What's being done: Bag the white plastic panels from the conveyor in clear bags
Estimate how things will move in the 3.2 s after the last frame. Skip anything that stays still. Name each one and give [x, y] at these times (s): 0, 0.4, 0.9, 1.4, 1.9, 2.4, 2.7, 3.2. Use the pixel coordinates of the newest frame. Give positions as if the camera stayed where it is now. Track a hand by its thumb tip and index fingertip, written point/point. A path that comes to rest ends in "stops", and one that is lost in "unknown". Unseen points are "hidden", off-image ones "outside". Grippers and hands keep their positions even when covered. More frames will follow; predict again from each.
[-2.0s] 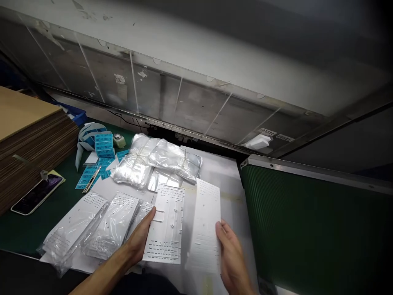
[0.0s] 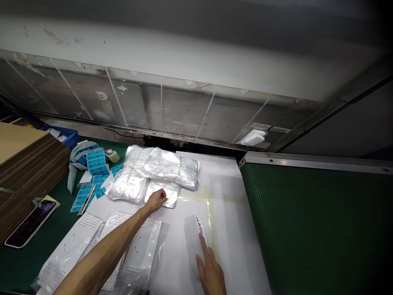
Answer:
white perforated plastic panel: [195, 244] [197, 243] [185, 211] [184, 205] [184, 220] [182, 222] [173, 208] [196, 222]
clear plastic bag: [163, 193] [164, 193] [162, 193] [160, 192] [164, 194] [166, 193] [168, 192] [176, 196]
left hand: [168, 197]/[167, 196] [168, 193]/[167, 195] [171, 185]/[169, 190] [172, 184]/[170, 187] [174, 192]/[170, 195] [171, 180]/[169, 184] [175, 180]/[174, 182] [165, 189]/[166, 184]
right hand: [201, 254]/[201, 236] [203, 253]/[205, 235] [194, 214]/[199, 203] [192, 210]/[198, 199] [192, 222]/[198, 210] [187, 223]/[193, 209] [180, 211]/[184, 199] [204, 224]/[203, 213]

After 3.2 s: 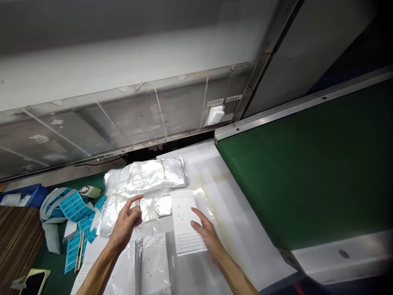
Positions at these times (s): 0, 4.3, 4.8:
stack of bagged white panels: [155, 264] hidden outside

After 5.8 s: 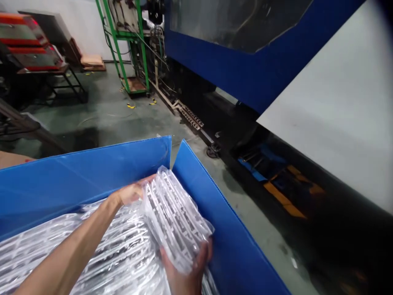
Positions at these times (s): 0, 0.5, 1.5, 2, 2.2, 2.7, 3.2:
stack of bagged white panels: [177, 220] [170, 213] hidden hidden hidden hidden hidden
left hand: [146, 194]/[162, 177] [157, 198]/[165, 183] unknown
right hand: [165, 246]/[203, 241] [162, 247]/[176, 222] unknown

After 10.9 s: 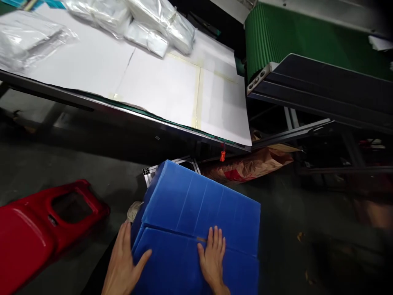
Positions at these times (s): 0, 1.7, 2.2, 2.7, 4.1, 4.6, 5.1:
blue corrugated plastic box: [196, 238] hidden [200, 214] [200, 214] [210, 222] [205, 217] [192, 217]
orange and blue tape dispenser: hidden hidden hidden hidden [222, 169] [224, 173] [179, 226]

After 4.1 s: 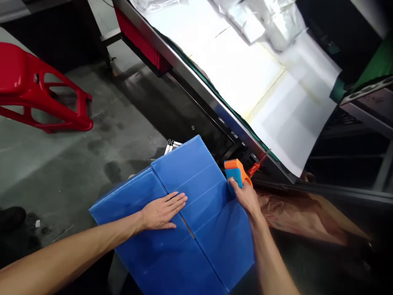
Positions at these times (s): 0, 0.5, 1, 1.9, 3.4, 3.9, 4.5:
blue corrugated plastic box: [184, 223] [182, 213] [170, 200] [156, 193] [167, 215] [175, 222] [181, 227]
orange and blue tape dispenser: [237, 175] [237, 177] [150, 182] [146, 179] [205, 254] outside outside
left hand: [177, 227]/[187, 203] [174, 217]/[182, 201] [143, 225]/[147, 228] [124, 149]/[127, 156] [154, 163]/[156, 157] [213, 272]/[229, 254] [212, 269]/[228, 250]
right hand: [232, 178]/[237, 183] [227, 184]/[233, 188] [148, 184]/[152, 191] [142, 183]/[148, 194] [210, 262]/[206, 261] outside outside

